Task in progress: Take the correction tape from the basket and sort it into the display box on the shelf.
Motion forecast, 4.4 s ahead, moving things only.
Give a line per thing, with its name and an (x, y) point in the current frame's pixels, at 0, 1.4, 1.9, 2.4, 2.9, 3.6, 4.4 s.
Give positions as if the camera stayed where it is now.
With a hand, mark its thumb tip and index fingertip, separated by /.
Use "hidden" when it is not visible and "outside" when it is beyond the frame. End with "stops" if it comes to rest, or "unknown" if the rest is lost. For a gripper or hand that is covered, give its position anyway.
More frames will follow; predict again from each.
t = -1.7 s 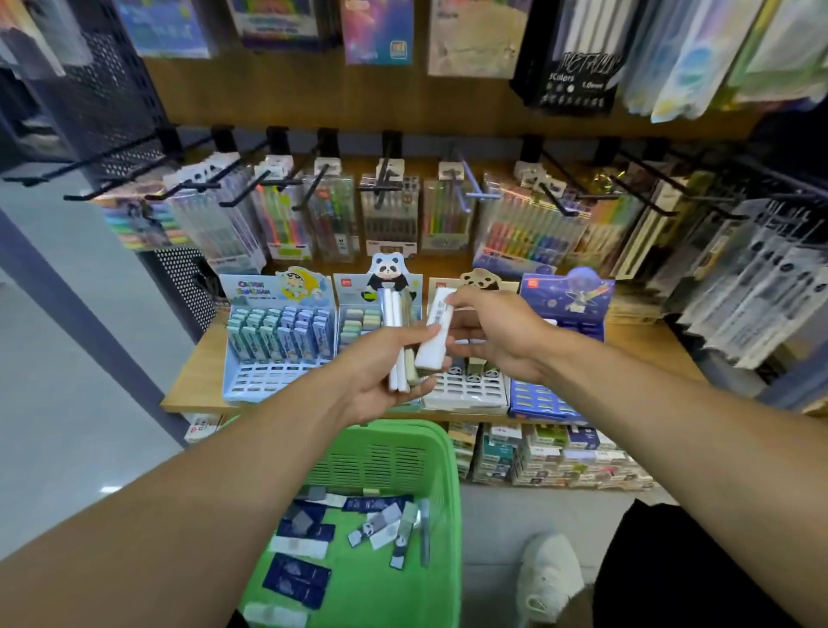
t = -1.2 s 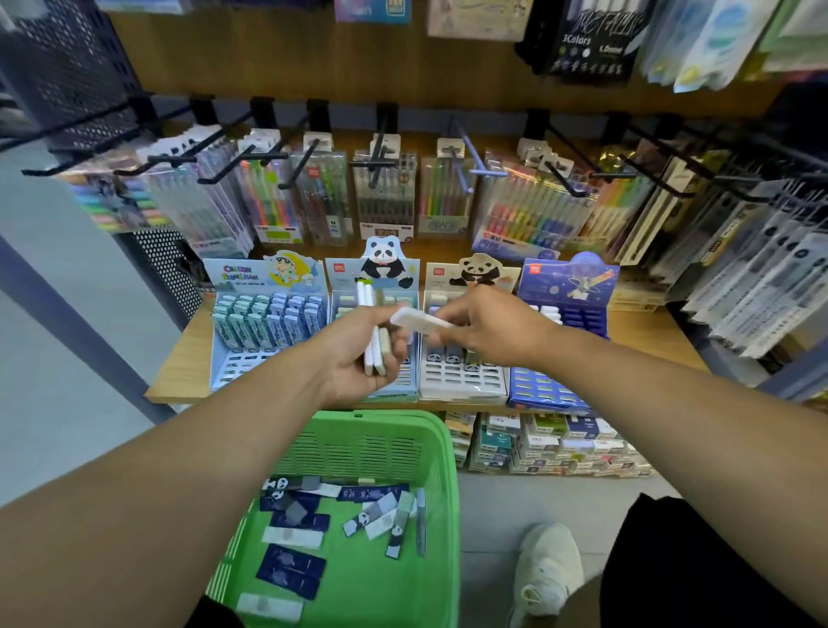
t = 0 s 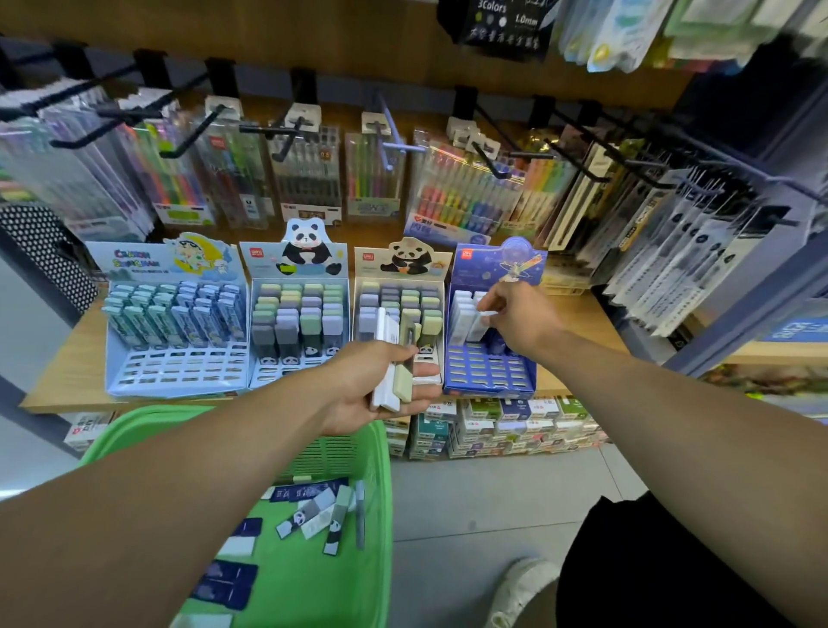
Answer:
pale green panda correction tape: (405, 369) (411, 357) (390, 332) (435, 325) (429, 337) stops
white correction tape: (389, 363) (388, 366) (370, 359) (370, 348) (357, 354) (365, 353) (418, 297)
white correction tape: (379, 343) (367, 340) (349, 340) (335, 335) (326, 334) (340, 344) (334, 351)
left hand: (413, 352)/(422, 357) (409, 355)/(409, 350) (390, 329)/(400, 342) (368, 340)/(380, 338) (371, 332)/(373, 341) (372, 334)/(378, 337) (347, 313)/(362, 329)
right hand: (494, 316)/(483, 313) (486, 306)/(473, 289) (402, 330)/(392, 318) (433, 310)/(432, 304) (440, 323)/(436, 318) (446, 326)/(437, 327) (441, 283)/(438, 281)

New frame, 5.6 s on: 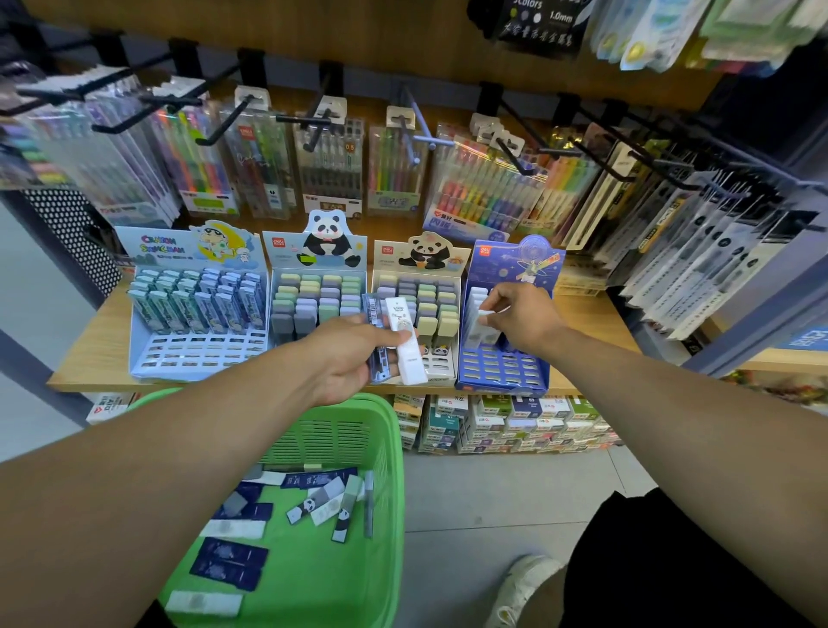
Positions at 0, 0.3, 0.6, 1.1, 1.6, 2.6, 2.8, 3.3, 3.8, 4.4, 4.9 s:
white correction tape: (406, 341) (402, 339) (402, 338) (457, 311) (501, 329) (497, 332) (498, 331) (492, 325) stops
light blue cartoon correction tape: (378, 339) (375, 342) (369, 331) (362, 343) (368, 345) (366, 347) (367, 347) (366, 344) (377, 347) (265, 330) (233, 303)
left hand: (406, 341)/(407, 331) (400, 328)/(406, 329) (397, 329)/(397, 316) (362, 327)/(374, 328) (370, 330)/(376, 328) (368, 332)/(375, 329) (371, 333)/(375, 330) (369, 333)/(371, 328) (388, 348)/(393, 336) (268, 333)/(285, 323) (219, 383)/(207, 346)
right hand: (484, 315)/(485, 314) (500, 314)/(489, 314) (451, 297)/(463, 313) (471, 315)/(462, 306) (506, 320)/(509, 317) (516, 319)/(509, 318) (517, 317)/(509, 311) (512, 361)/(483, 303) (395, 328)/(397, 302) (269, 338)/(244, 317) (237, 278)/(237, 272)

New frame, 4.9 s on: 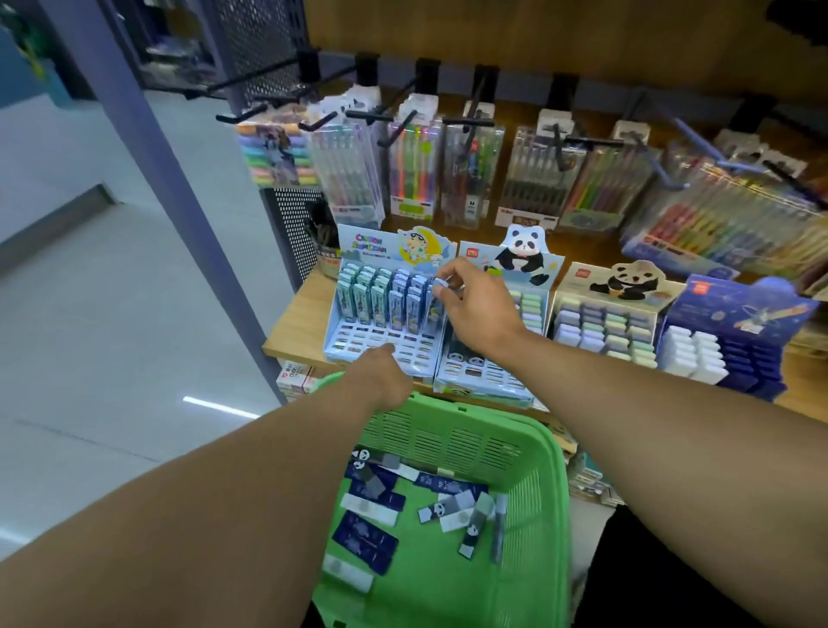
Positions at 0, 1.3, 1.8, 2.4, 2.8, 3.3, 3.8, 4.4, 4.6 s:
left hand: (402, 378)/(390, 341) (417, 407)/(412, 361) (417, 408)/(412, 364) (418, 409)/(414, 365) (415, 408)/(412, 363) (421, 398)/(410, 348) (414, 481)/(398, 479) (327, 569)/(328, 544) (322, 576)/(322, 558)
right hand: (437, 283)/(436, 278) (432, 302)/(435, 295) (435, 304)/(434, 302) (431, 302)/(431, 302) (437, 304)/(434, 301) (471, 314)/(443, 280) (439, 397)/(424, 398) (352, 581)/(366, 493) (363, 576)/(373, 489)

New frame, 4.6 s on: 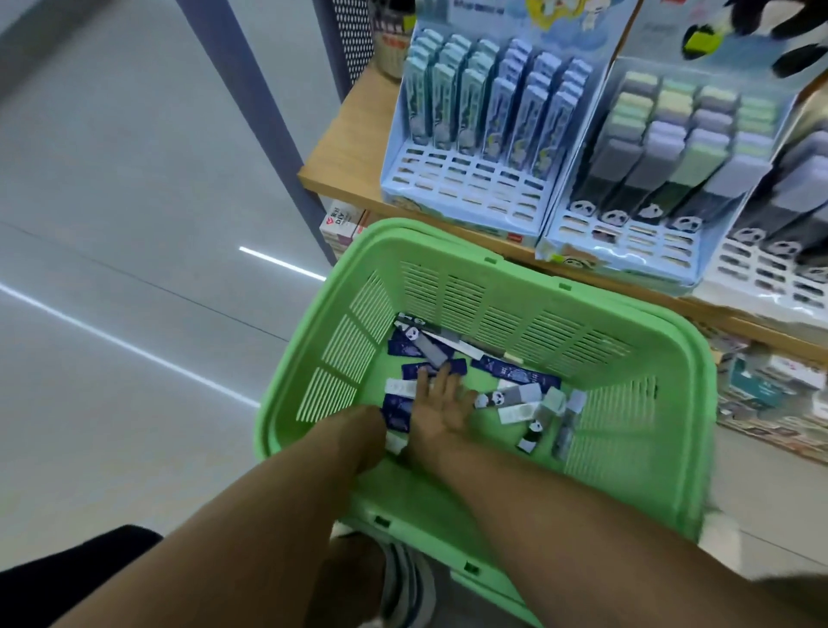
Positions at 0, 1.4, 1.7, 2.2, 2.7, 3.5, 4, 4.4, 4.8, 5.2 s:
purple panda correction tape: (507, 396) (507, 396) (507, 396) (507, 396) (487, 402) (464, 442) (757, 340) outside outside outside
navy correction tape: hidden hidden hidden (476, 466) (476, 466) (464, 468) hidden hidden hidden outside
white correction tape: hidden hidden hidden hidden hidden hidden (611, 355) outside outside outside
navy correction tape: hidden (408, 427) (414, 434) (395, 362) (420, 370) (408, 368) (584, 332) outside outside outside
white correction tape: hidden hidden hidden (384, 352) (421, 353) (409, 348) (606, 321) outside outside outside
left hand: (371, 446)/(372, 427) (374, 445)/(375, 429) (383, 446)/(378, 434) (419, 360)/(414, 393) (440, 393)/(425, 403) (434, 394)/(419, 399) (726, 305)/(662, 329) outside outside outside
right hand: (414, 447)/(430, 365) (435, 447)/(429, 407) (443, 437)/(436, 413) (387, 403)/(390, 400) (524, 407)/(504, 371) (492, 436)/(472, 415) (764, 377)/(782, 371) outside outside outside

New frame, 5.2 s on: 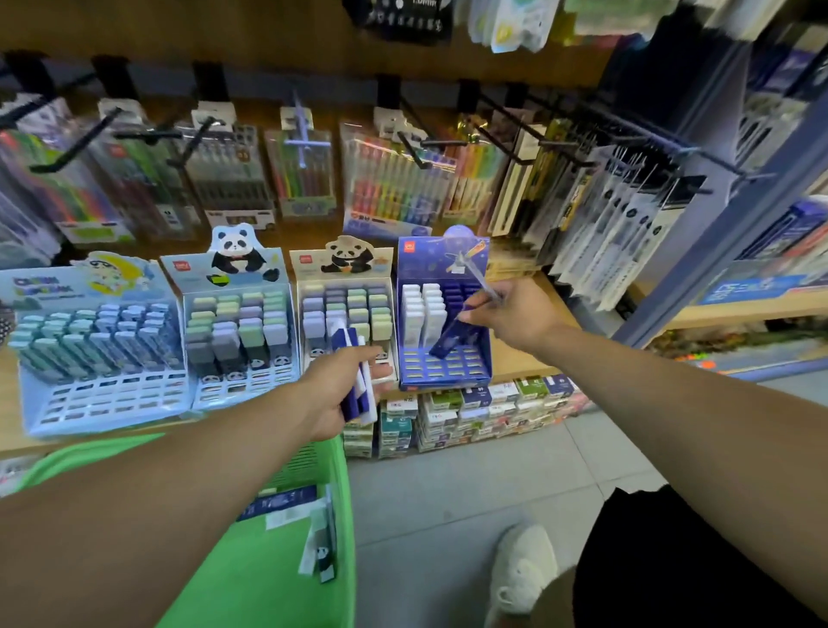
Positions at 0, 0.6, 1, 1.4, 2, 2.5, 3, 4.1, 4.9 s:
purple panda correction tape: (480, 278) (465, 300) (459, 305) (451, 319) (439, 319) (376, 345) (344, 324) (338, 337) hidden
white correction tape: (366, 385) (396, 388) (398, 390) (397, 388) (371, 377) (318, 357) (299, 411) (288, 369) (338, 353)
navy correction tape: (357, 369) (388, 371) (390, 374) (388, 372) (362, 361) hidden hidden (274, 365) (317, 355)
navy correction tape: (345, 375) (372, 379) (374, 379) (373, 378) (347, 371) (294, 354) (281, 395) (255, 365) (291, 350)
white correction tape: (351, 363) (382, 363) (383, 364) (381, 362) (355, 355) (301, 338) (284, 378) (261, 350) (299, 343)
left hand: (382, 352)/(384, 355) (404, 362)/(405, 366) (406, 364)/(407, 367) (404, 361)/(403, 363) (378, 351)/(380, 354) (349, 334)/(340, 339) (310, 372)/(313, 376) (284, 341)/(298, 350) (337, 336)/(334, 337)
right hand: (461, 315)/(470, 313) (467, 322)/(474, 322) (460, 327)/(469, 330) (477, 316)/(454, 313) (465, 312)/(449, 305) (367, 367)/(370, 363) (354, 305)/(359, 300) (355, 329)/(341, 326) (346, 385)/(353, 368)

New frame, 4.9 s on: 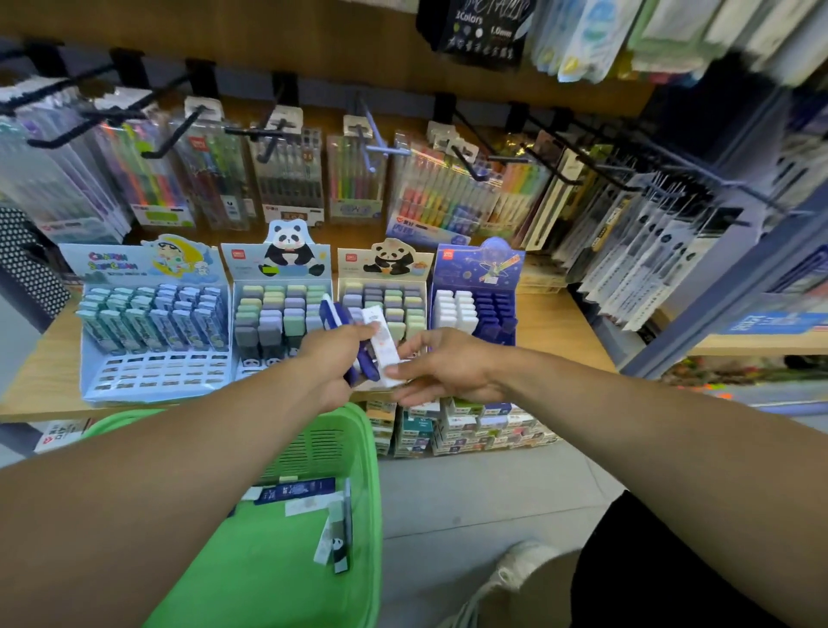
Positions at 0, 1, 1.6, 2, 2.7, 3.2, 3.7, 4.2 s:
white correction tape: (383, 346) (451, 335) stops
navy correction tape: (360, 347) (380, 359) (384, 360) (390, 358) (429, 323) (518, 346) (510, 341) (508, 338)
navy correction tape: (336, 339) (357, 361) (355, 363) (357, 360) (360, 366) (380, 365) (387, 366) (401, 359)
white correction tape: (344, 334) (371, 349) (369, 349) (372, 346) (373, 356) (381, 334) (377, 341) (376, 351)
left hand: (381, 330)/(376, 332) (394, 339)/(394, 345) (384, 346)/(386, 347) (385, 347)/(386, 345) (384, 341)/(389, 353) (401, 344)/(401, 350) (388, 353)/(395, 352) (402, 355)/(400, 344)
right hand: (389, 376)/(395, 362) (459, 326)/(459, 323) (468, 315)/(461, 312) (479, 329)/(461, 329) (435, 310)/(433, 299) (524, 328)/(525, 325) (519, 335)/(519, 333) (531, 320)/(517, 319)

